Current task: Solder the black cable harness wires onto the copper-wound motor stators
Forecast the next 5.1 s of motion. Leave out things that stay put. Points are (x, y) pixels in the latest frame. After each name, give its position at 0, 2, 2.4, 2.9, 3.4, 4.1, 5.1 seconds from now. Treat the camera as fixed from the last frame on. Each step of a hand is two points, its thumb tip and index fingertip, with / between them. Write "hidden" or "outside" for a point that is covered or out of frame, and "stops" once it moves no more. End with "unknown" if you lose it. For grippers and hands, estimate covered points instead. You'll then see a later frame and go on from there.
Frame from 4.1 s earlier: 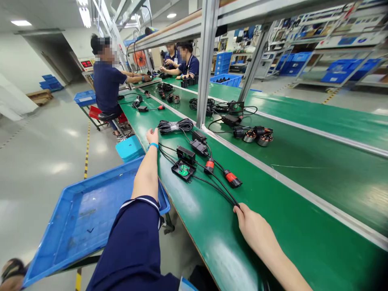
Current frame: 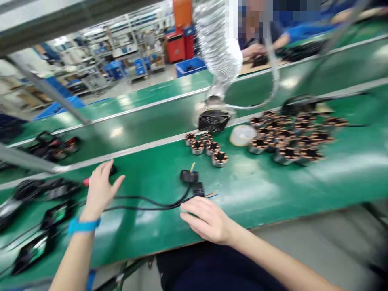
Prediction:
black cable harness with round caps: (121, 199) (94, 208) (94, 208) (94, 208) (121, 199) (122, 200) (118, 201)
copper-wound motor stator: (219, 159) (219, 159) (219, 159) (219, 163) (219, 167) (215, 168) (205, 170)
grey soldering iron: hidden hidden hidden hidden (236, 177) (235, 170) (219, 167)
thin silver solder wire: hidden (139, 130) (142, 131) (160, 130) (163, 133) (166, 133) (159, 130)
left hand: (128, 178)/(119, 166) (138, 152)/(133, 150) (147, 146)/(147, 150) (203, 178)/(200, 188) (216, 199)/(206, 201) (213, 184)/(211, 185) (198, 172)/(198, 178)

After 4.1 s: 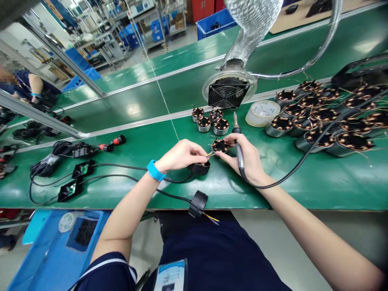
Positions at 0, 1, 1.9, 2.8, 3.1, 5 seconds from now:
copper-wound motor stator: (221, 148) (206, 147) (206, 148) (207, 149) (207, 149) (204, 144)
grey soldering iron: (239, 150) (218, 143) (218, 143) (219, 146) (218, 145) (214, 143)
left hand: (209, 160)/(208, 162) (195, 147)/(195, 154) (194, 145)/(195, 147) stops
right hand: (216, 152)/(223, 140) (194, 143)/(201, 131) (194, 143)/(203, 134) (196, 144)/(204, 135) (196, 146)/(204, 137) (187, 145)/(198, 132)

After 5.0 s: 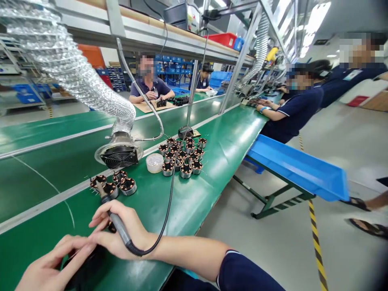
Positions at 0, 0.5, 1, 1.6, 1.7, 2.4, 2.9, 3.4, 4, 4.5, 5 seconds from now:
grey soldering iron: (118, 222) (111, 227) (119, 236) (147, 208) (145, 208) (143, 213) (143, 211) (144, 210) (141, 212) (114, 225) (113, 230)
thin silver solder wire: hidden hidden hidden (38, 196) (41, 193) (42, 198) (41, 198) (42, 199) (42, 199) (38, 199) (29, 206)
right hand: (74, 256)/(95, 219) (84, 240)/(87, 225) (100, 230)/(96, 226) (125, 209)/(118, 207) (126, 208)/(119, 209) (123, 213)/(116, 216) (124, 211)/(117, 214) (126, 209)/(118, 211) (123, 210)/(116, 210) (97, 227)/(79, 218) (100, 226)/(79, 223)

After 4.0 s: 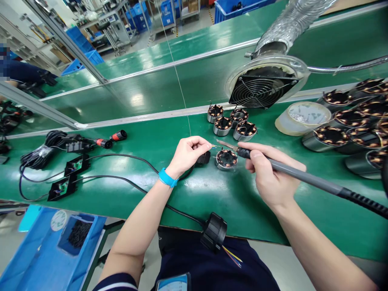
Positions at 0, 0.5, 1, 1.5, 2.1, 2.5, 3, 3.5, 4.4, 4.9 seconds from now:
grey soldering iron: (282, 167) (239, 158) (237, 162) (263, 162) (289, 181) (289, 180) (294, 176) (249, 168) (241, 173) (237, 174)
left hand: (215, 145)/(210, 149) (215, 149)/(210, 156) (216, 151)/(211, 156) (214, 151)/(208, 156) (214, 151)/(208, 157) (215, 151)/(208, 157) (215, 150)/(208, 157) (215, 150)/(209, 157) (219, 158)/(212, 162) (216, 154)/(210, 160)
right hand: (252, 149)/(240, 144) (218, 148)/(210, 130) (222, 149)/(211, 135) (237, 145)/(233, 133) (253, 156)/(236, 161) (255, 155)/(237, 160) (262, 153)/(241, 156) (226, 150)/(221, 138) (223, 158)/(215, 145) (221, 158)/(211, 146)

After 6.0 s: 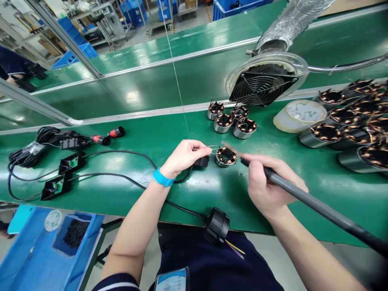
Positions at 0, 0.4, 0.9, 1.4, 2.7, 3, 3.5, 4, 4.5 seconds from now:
grey soldering iron: (291, 188) (281, 195) (285, 191) (287, 185) (247, 163) (287, 168) (296, 166) (298, 168) (303, 174)
right hand: (248, 159)/(242, 155) (242, 168)/(235, 167) (247, 165)/(238, 165) (251, 158)/(244, 152) (223, 159)/(227, 136) (252, 148)/(247, 138) (260, 150)/(243, 153) (270, 150)/(251, 152) (266, 149)/(253, 145)

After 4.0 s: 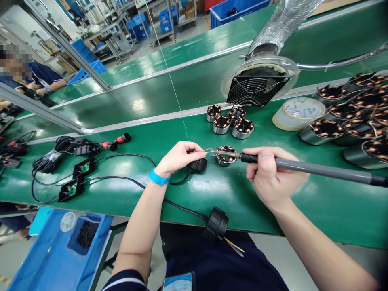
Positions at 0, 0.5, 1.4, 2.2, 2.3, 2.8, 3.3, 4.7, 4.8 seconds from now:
black cable harness with round caps: (130, 155) (133, 154) (129, 158) (127, 161) (126, 162) (129, 162) (128, 164) (125, 173) (125, 172)
copper-wound motor stator: (226, 156) (226, 156) (226, 154) (232, 151) (231, 151) (231, 151) (229, 151) stops
grey soldering iron: (288, 164) (293, 170) (237, 162) (240, 159) (239, 160) stops
thin silver solder wire: (178, 103) (176, 105) (172, 123) (175, 98) (175, 99) (176, 98) (176, 93) (170, 96) (171, 96)
left hand: (210, 155)/(206, 157) (212, 156)/(205, 157) (204, 132)/(206, 130) (226, 155)/(217, 156) (224, 154)/(215, 154) (229, 155)/(213, 160) (237, 156)/(224, 160) (240, 163)/(223, 166) (233, 160)/(221, 164)
right hand: (260, 148)/(244, 151) (258, 148)/(246, 145) (226, 160)/(223, 137) (238, 158)/(227, 136) (238, 158)/(227, 136) (238, 157)/(226, 136) (237, 157)/(226, 137) (232, 160)/(223, 138) (232, 159)/(223, 138)

